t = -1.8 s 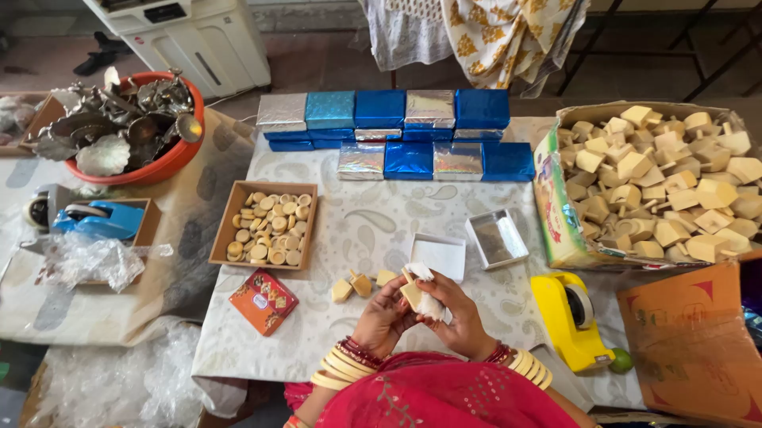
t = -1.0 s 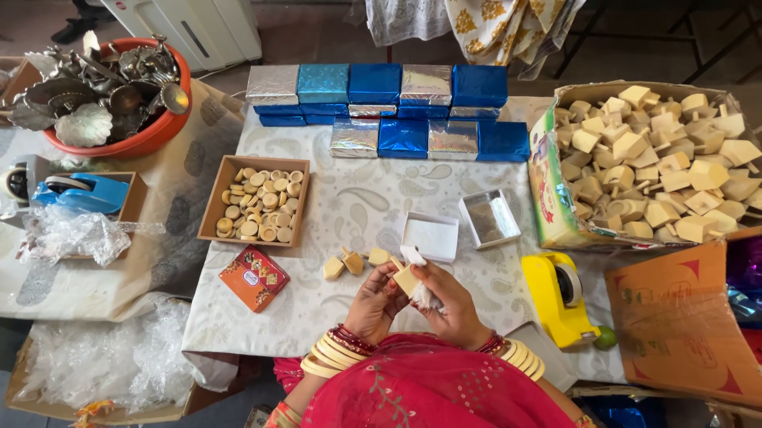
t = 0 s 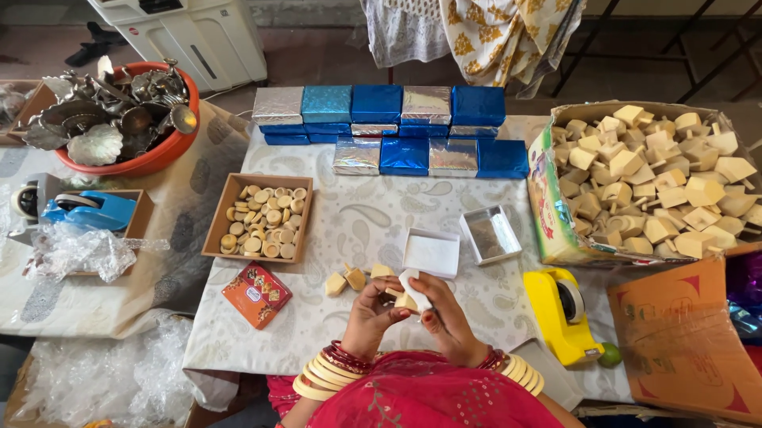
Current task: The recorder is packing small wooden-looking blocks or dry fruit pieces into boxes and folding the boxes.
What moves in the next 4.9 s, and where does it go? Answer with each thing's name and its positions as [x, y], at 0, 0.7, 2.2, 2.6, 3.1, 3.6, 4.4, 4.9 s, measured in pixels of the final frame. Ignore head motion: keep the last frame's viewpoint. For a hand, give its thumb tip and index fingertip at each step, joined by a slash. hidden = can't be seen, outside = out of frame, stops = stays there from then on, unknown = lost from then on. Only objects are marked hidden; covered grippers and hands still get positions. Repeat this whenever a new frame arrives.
wooden spinning top: [406, 301] [422, 290] [421, 298] [414, 296] [423, 288] [422, 294] [423, 295] [428, 233]
small white cloth: [416, 289] [431, 280] [423, 280] [420, 281] [423, 301] [424, 284] [430, 288] [437, 250]
left hand: [407, 313]/[398, 292] [409, 294]/[406, 291] [410, 293]/[403, 296] [403, 288]/[404, 294] [402, 287]/[413, 294] [411, 291]/[407, 294] [412, 291]/[405, 295] [413, 236]/[414, 240]
right hand: [423, 313]/[413, 281] [429, 281]/[422, 272] [427, 277]/[412, 284] [418, 284]/[411, 272] [423, 305]/[414, 294] [436, 279]/[418, 278] [432, 284]/[419, 285] [441, 227]/[430, 218]

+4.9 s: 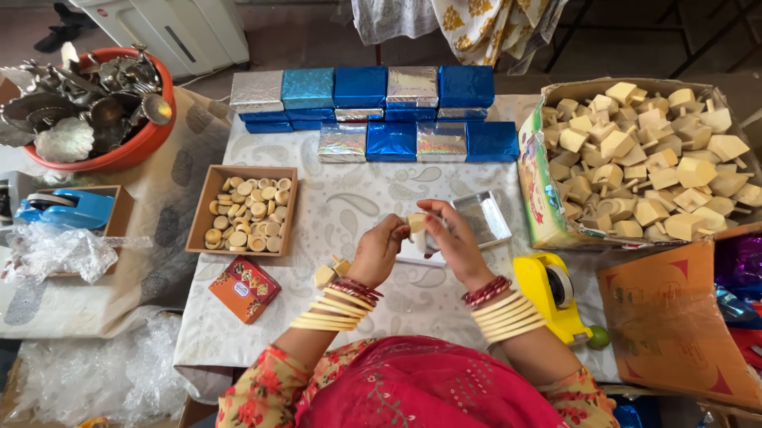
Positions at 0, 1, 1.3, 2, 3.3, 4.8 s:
wooden spinning top: [417, 224] [426, 239] [429, 240] [437, 244] [418, 262] [424, 257]
small white cloth: [426, 241] [448, 244] [447, 249] [446, 260] [439, 259] [448, 260]
left hand: [401, 227]/[403, 231] [407, 236]/[412, 251] [414, 248]/[410, 256] [423, 262]/[426, 250] [430, 279]/[423, 246] [413, 258]/[414, 240]
right hand: [429, 217]/[419, 208] [464, 225]/[448, 233] [424, 245]/[422, 227] [454, 238]/[449, 236] [440, 254]/[435, 254] [449, 257]/[450, 255]

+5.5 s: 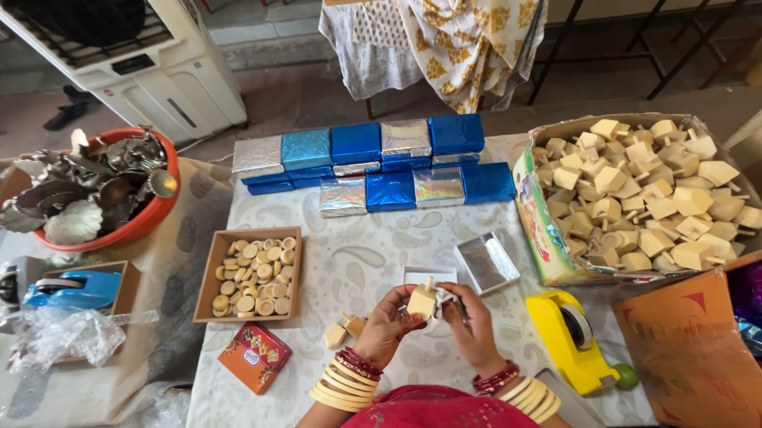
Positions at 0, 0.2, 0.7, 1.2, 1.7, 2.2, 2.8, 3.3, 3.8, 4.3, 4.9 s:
wooden spinning top: [421, 302] [415, 298] [413, 287] [421, 297] [415, 297] [410, 297] hidden hidden hidden hidden hidden
wooden spinning top: [336, 335] [336, 335] [336, 335] [336, 335] [336, 335] [357, 318] [386, 294] [404, 309] [386, 305] [382, 309] [387, 314]
small white cloth: [445, 300] [438, 294] [458, 336] [459, 330] [456, 328] [455, 328] [394, 291] [401, 286] [399, 294] [398, 316] [399, 305]
left hand: [418, 315]/[417, 291] [417, 315]/[411, 287] [413, 299]/[408, 277] [411, 307]/[421, 289] [414, 314]/[428, 290] [352, 340]/[344, 312] [381, 302]/[380, 284] [394, 305]/[400, 285] [383, 299]/[385, 284] [380, 309]/[383, 281] [385, 313]/[389, 289]
right hand: [444, 304]/[440, 287] [438, 293]/[435, 278] [455, 334]/[456, 327] [455, 328]/[455, 323] [454, 327]/[455, 319] [454, 326]/[454, 317] [403, 303]/[394, 285] [415, 292]/[401, 279] [415, 306]/[398, 292] [412, 326]/[399, 317] [413, 316]/[399, 308]

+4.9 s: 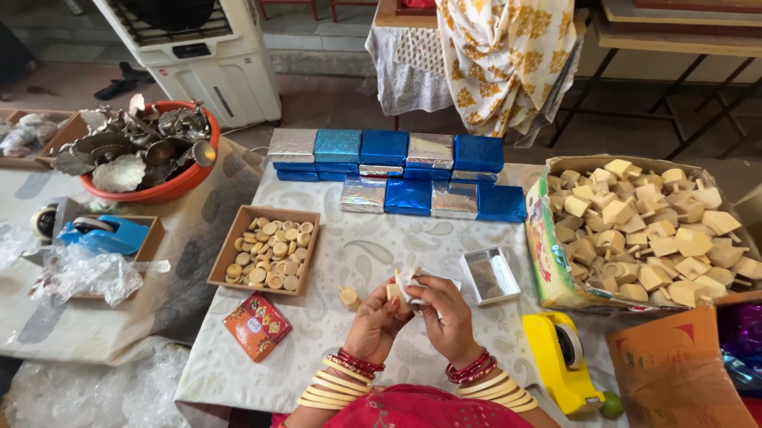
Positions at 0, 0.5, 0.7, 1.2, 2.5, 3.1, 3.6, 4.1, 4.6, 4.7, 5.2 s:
wooden spinning top: [398, 295] [408, 295] [400, 282] [397, 288] [403, 296] [419, 300] [424, 304] [418, 296] [417, 297] [424, 302] [412, 297]
small white cloth: [411, 285] [421, 284] [413, 300] [412, 312] [418, 289] [443, 295] [451, 302] [448, 298] [448, 307] [456, 300] [430, 293]
left hand: [394, 297]/[401, 277] [395, 294]/[406, 276] [388, 290]/[405, 274] [389, 291]/[406, 281] [403, 306]/[409, 279] [426, 318]/[408, 286] [427, 323]/[416, 291] [428, 320]/[408, 280] [421, 316]/[411, 281] [426, 319]/[422, 284] [417, 311]/[415, 277]
right hand: [422, 299]/[411, 287] [428, 297]/[422, 286] [422, 315]/[411, 306] [418, 328]/[409, 323] [426, 317]/[422, 306] [444, 309]/[443, 293] [447, 314]/[446, 294] [455, 311]/[455, 290] [443, 315]/[441, 294] [458, 305]/[449, 288] [425, 321]/[427, 287]

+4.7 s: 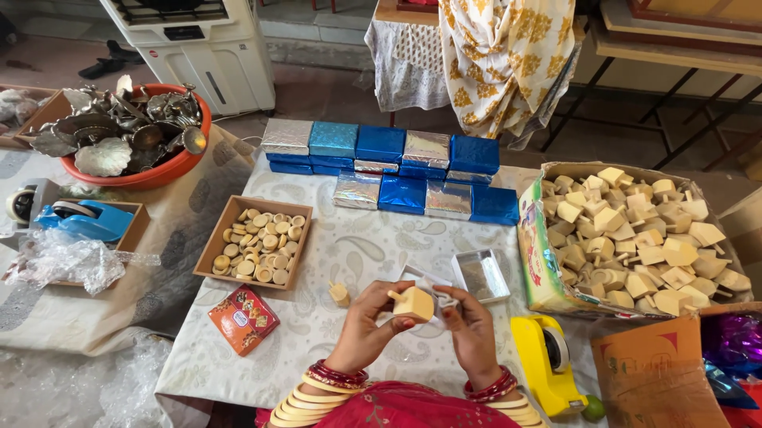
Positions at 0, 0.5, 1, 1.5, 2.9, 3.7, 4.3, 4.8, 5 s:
wooden spinning top: [413, 304] [401, 298] [412, 301] [409, 296] [428, 288] [438, 288] stops
wooden spinning top: hidden hidden hidden hidden [373, 308] [344, 296] [318, 304] stops
small white cloth: [444, 302] [419, 295] [425, 298] [430, 309] hidden [483, 339] [471, 352] [469, 351] [463, 346]
left hand: [414, 321]/[411, 285] [405, 312]/[404, 278] [404, 308]/[407, 281] [403, 302]/[405, 279] [375, 320]/[376, 296] [346, 306]/[343, 288] [368, 331]/[355, 311] [366, 334]/[355, 318] [364, 333]/[353, 317]
right hand: [446, 307]/[438, 290] [413, 323]/[416, 289] [416, 325]/[424, 283] [425, 327]/[419, 281] [432, 300]/[435, 278] [475, 324]/[481, 317] [463, 365]/[473, 331] [476, 360]/[470, 348] [457, 367]/[462, 331]

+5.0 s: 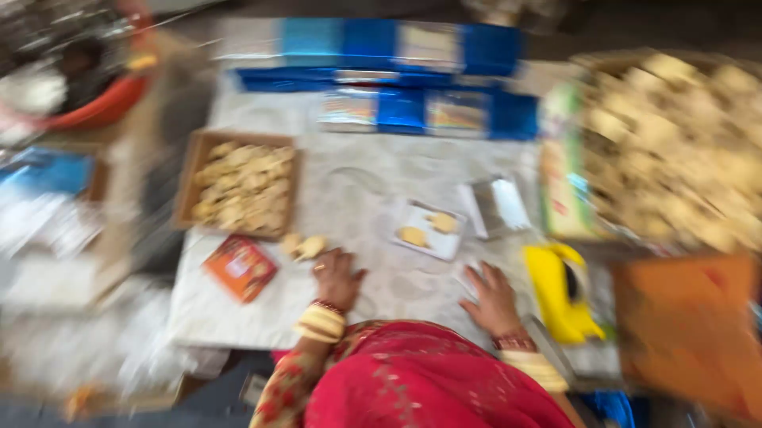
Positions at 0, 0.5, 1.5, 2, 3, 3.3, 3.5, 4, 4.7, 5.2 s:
small white cloth: [468, 282] [463, 277] [463, 277] [463, 277] [453, 298] [447, 294] [432, 267] [392, 245] [406, 255] [407, 251]
round wooden disc: hidden hidden hidden hidden [367, 257] [367, 257] [364, 247] [396, 258] [411, 262] [412, 260]
round wooden disc: hidden hidden hidden hidden hidden [355, 253] [351, 262] [339, 289] stops
left hand: [364, 272]/[351, 256] [283, 203]/[257, 201] [278, 226]/[268, 210] [306, 212]/[294, 205] [361, 267]/[359, 242] [356, 261]/[355, 243] [366, 254]/[361, 237] [394, 270]/[388, 258] [412, 279]/[407, 263] [408, 274]/[403, 265]
right hand: [461, 302]/[467, 267] [458, 308]/[462, 272] [456, 309]/[459, 272] [455, 307]/[459, 270] [456, 308]/[452, 293] [445, 298]/[444, 282] [424, 272]/[424, 250] [402, 269]/[395, 252] [424, 273]/[416, 251] [423, 266]/[416, 242]

